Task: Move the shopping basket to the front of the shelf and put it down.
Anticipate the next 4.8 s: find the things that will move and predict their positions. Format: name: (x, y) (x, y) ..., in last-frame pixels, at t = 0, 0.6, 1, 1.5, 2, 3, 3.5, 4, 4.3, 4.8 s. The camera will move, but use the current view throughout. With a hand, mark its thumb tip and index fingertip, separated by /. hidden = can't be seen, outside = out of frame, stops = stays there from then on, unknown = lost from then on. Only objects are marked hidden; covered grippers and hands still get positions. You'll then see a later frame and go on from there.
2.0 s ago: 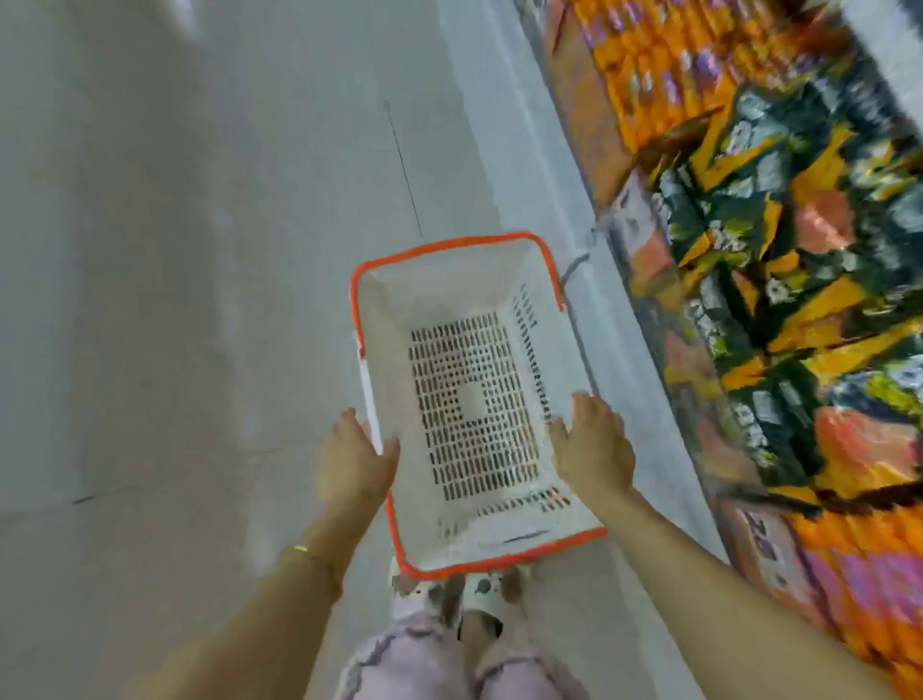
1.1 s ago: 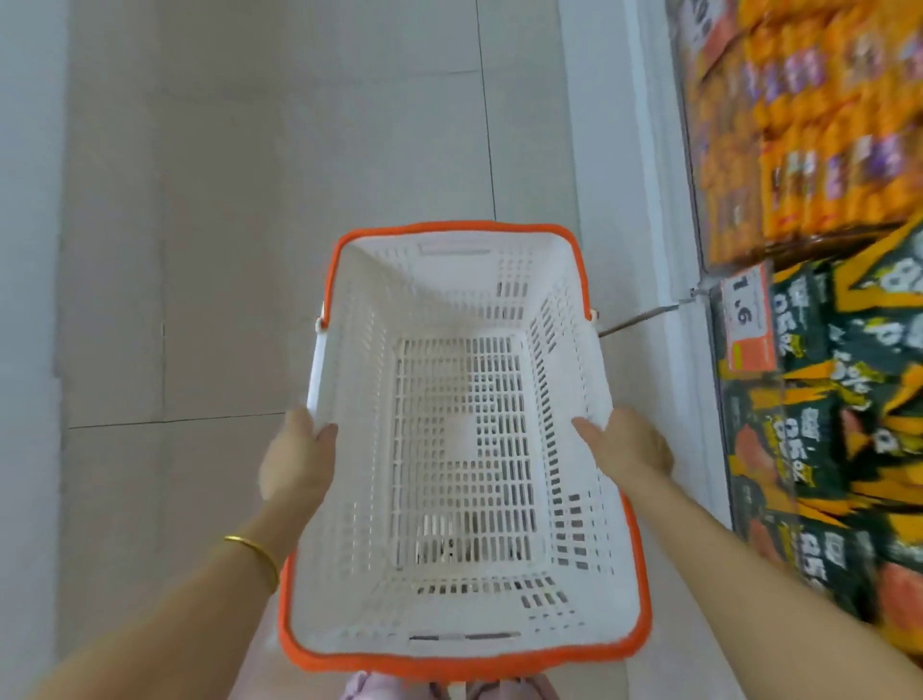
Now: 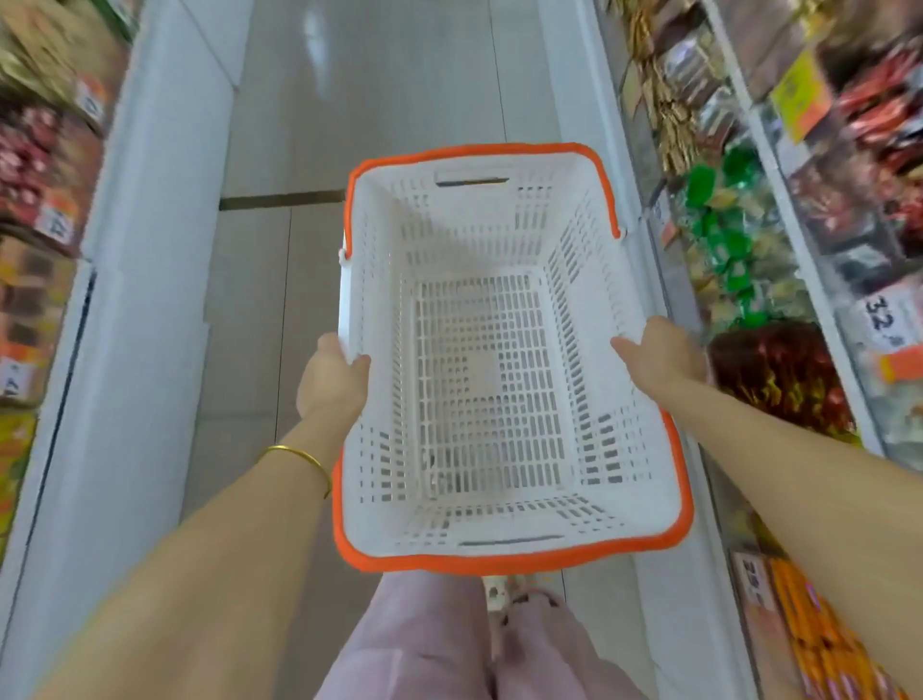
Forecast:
white shopping basket with orange handles: (498, 361) (449, 25) outside outside outside outside outside outside outside outside
left hand: (358, 354)/(339, 354) (347, 16)/(332, 22) outside outside outside outside outside outside outside outside
right hand: (620, 334)/(646, 348) (544, 15)/(559, 14) outside outside outside outside outside outside outside outside

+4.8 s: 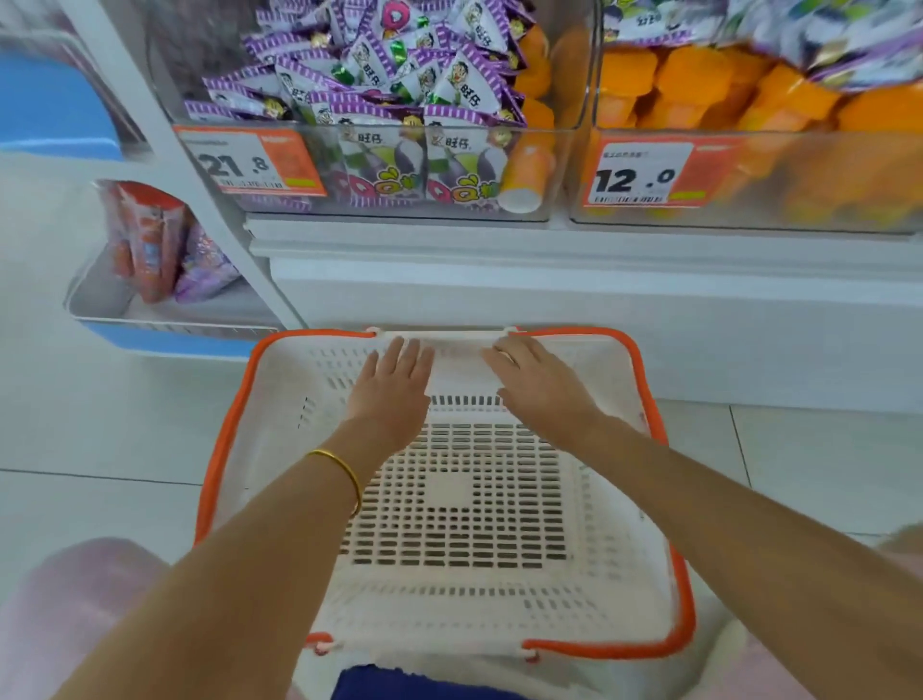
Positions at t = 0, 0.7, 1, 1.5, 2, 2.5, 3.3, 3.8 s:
white shopping basket with orange handles: (447, 491) (436, 483) (421, 482) (380, 474) (378, 470) (372, 482) (367, 472) (353, 470)
left hand: (427, 385)/(425, 336) (480, 475)/(474, 425) (514, 503)/(506, 450) (519, 496)/(508, 449) (558, 604)/(543, 501) (512, 669)/(520, 602) (516, 656)/(530, 610) outside/(564, 629)
right hand: (516, 404)/(496, 358) (639, 464)/(665, 437) (641, 471)/(646, 467) (573, 446)/(585, 453) (575, 437)/(583, 435) (532, 440)/(547, 440) (554, 422)/(551, 401) (589, 423)/(582, 392)

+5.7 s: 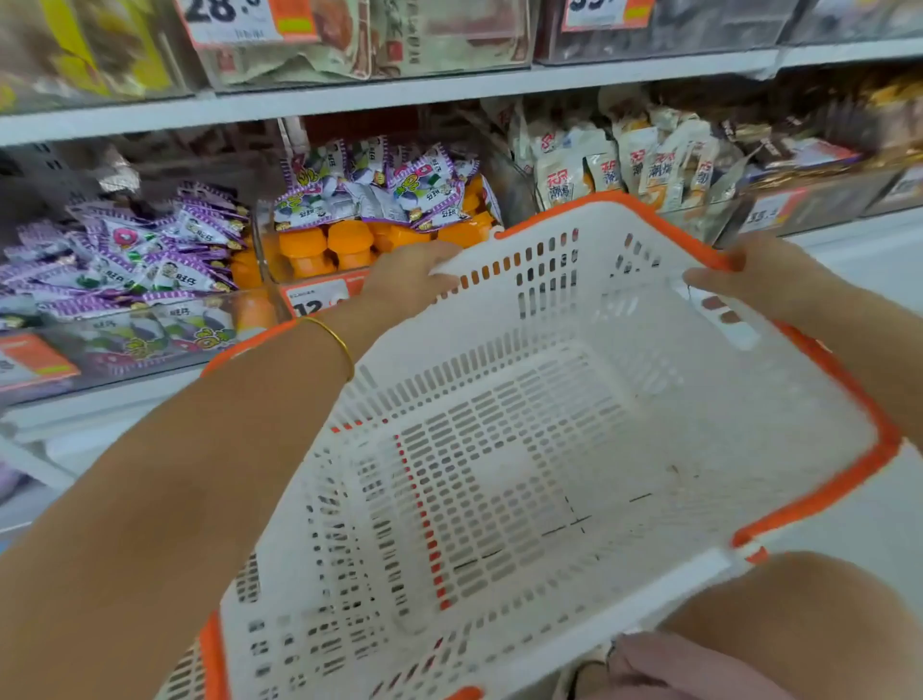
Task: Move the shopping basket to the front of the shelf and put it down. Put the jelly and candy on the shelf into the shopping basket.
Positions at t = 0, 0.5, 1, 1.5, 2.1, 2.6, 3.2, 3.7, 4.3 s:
white shopping basket with orange handles: (534, 447) (697, 463) (708, 445) (711, 426) (607, 447) (580, 475) (544, 482) (547, 478) (536, 482)
white shopping basket with orange handles: (267, 592) (267, 592) (267, 592) (267, 592) (240, 587) (161, 610) (6, 642) (75, 575) (75, 575)
left hand: (453, 275)/(453, 244) (602, 277)/(593, 251) (601, 289)/(604, 259) (504, 379)/(460, 312) (440, 525)/(415, 472) (360, 548)/(349, 487) (212, 581)/(206, 531) (379, 660)/(380, 632) (334, 545)/(333, 536)
right hand: (676, 281)/(705, 283) (395, 560)/(450, 476) (476, 556)/(476, 517) (495, 476)/(491, 469) (483, 451)/(487, 446) (404, 515)/(426, 496) (363, 527)/(384, 492) (376, 516)/(392, 492) (371, 516)/(377, 502)

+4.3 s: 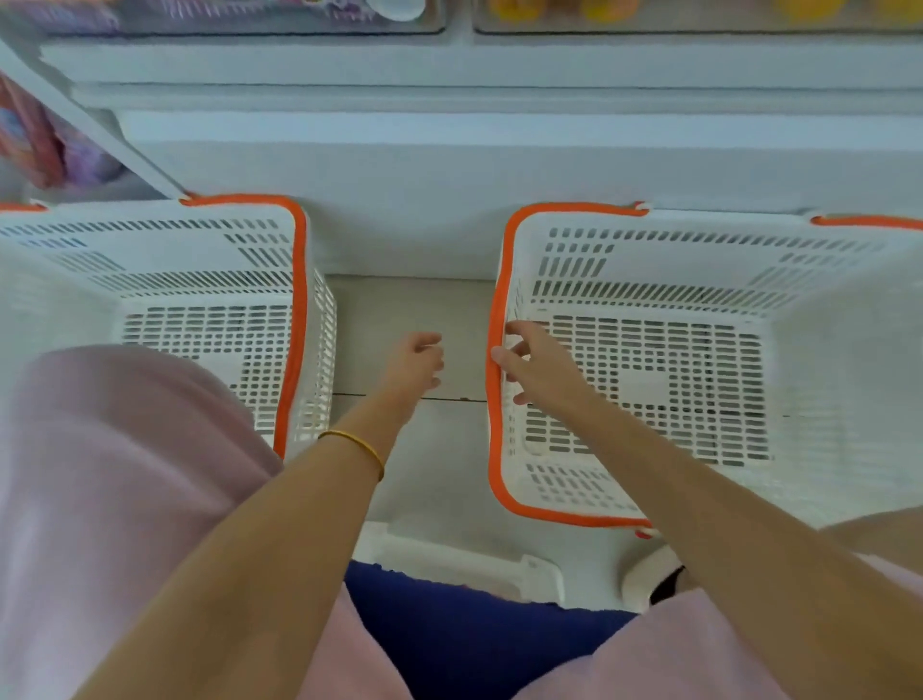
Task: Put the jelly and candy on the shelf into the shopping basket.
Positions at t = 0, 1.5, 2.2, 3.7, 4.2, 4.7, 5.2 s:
white shopping basket with orange handles: (707, 368) (708, 349) stops
clear plastic bin with 12.0 price tag: (699, 14) (699, 14) outside outside outside outside outside
left hand: (439, 352)/(437, 338) (584, 123)/(586, 93) outside outside outside outside outside
right hand: (493, 344)/(501, 324) (725, 56)/(716, 35) outside outside outside outside outside

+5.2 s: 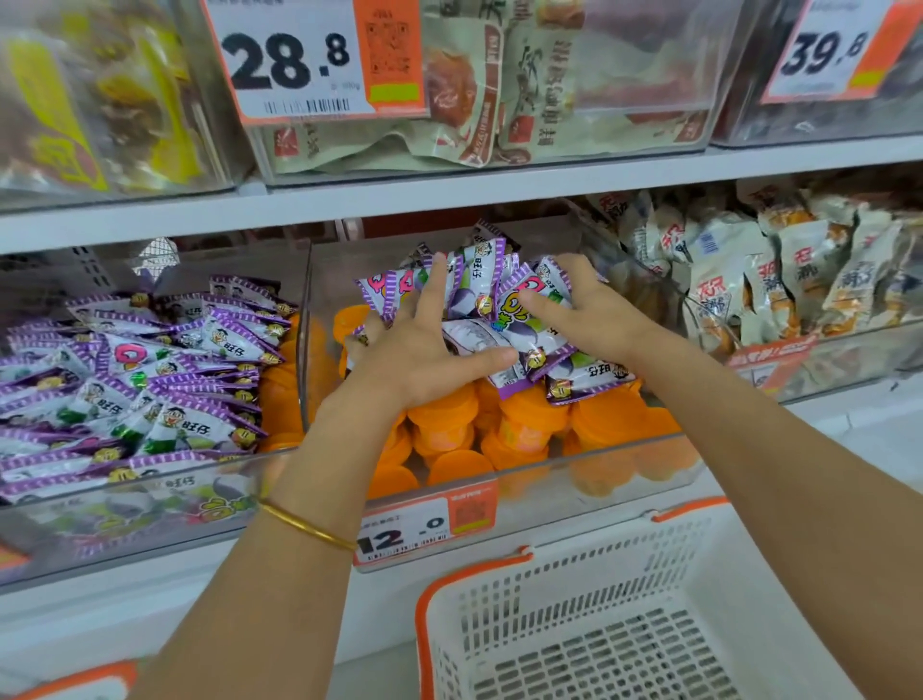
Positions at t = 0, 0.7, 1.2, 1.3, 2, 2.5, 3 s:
large bunch of purple candy packets: (490, 318) (525, 321) (608, 314) (651, 332) outside outside outside
small bunch of purple candy packets: hidden (461, 290) (461, 290) (461, 290) (461, 290) (461, 290) (495, 292)
left hand: (517, 348)/(441, 250) (543, 358)/(489, 232) (629, 384)/(578, 231) (709, 429)/(649, 249) outside/(566, 644) (612, 557)/(624, 494) (499, 315)/(450, 246)
right hand: (511, 287)/(545, 258) (523, 249)/(519, 241) (628, 246)/(632, 208) (709, 265)/(700, 228) (605, 666)/(604, 647) (619, 575)/(605, 589) (577, 307)/(603, 259)

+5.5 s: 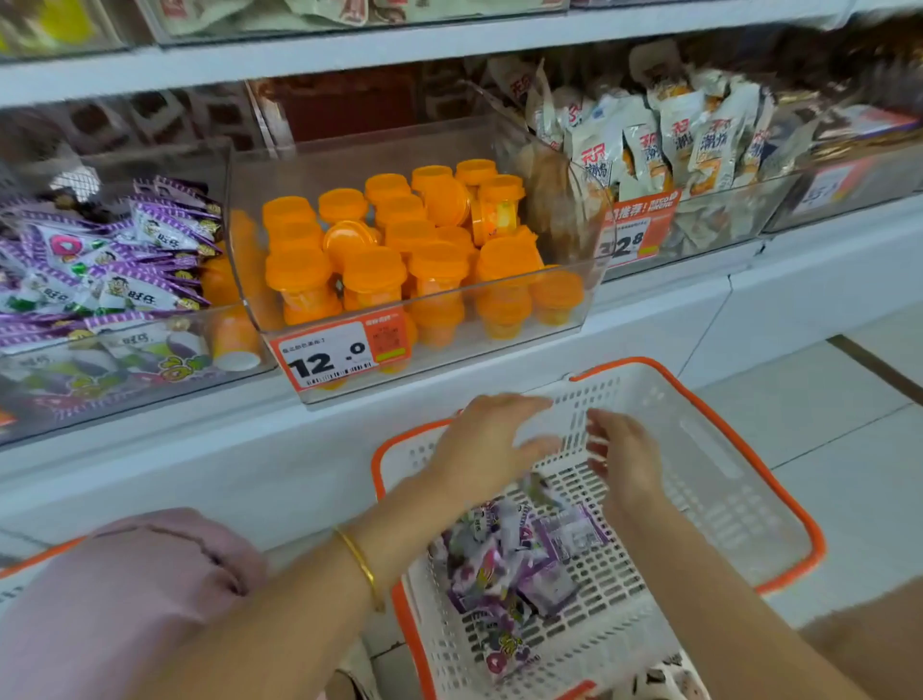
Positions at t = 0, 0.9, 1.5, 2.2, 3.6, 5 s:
bunch of orange jelly cups: (438, 271) (442, 266) (442, 256) (441, 241) (528, 530) (523, 512)
left hand: (562, 437)/(555, 392) (444, 293)/(405, 202) (444, 294)/(425, 211) (444, 284)/(437, 220) (536, 561)/(502, 480) (379, 269)/(346, 200)
right hand: (594, 411)/(580, 413) (471, 254)/(472, 245) (479, 286)/(453, 238) (457, 228)/(437, 215) (528, 514)/(526, 497) (451, 248)/(488, 197)

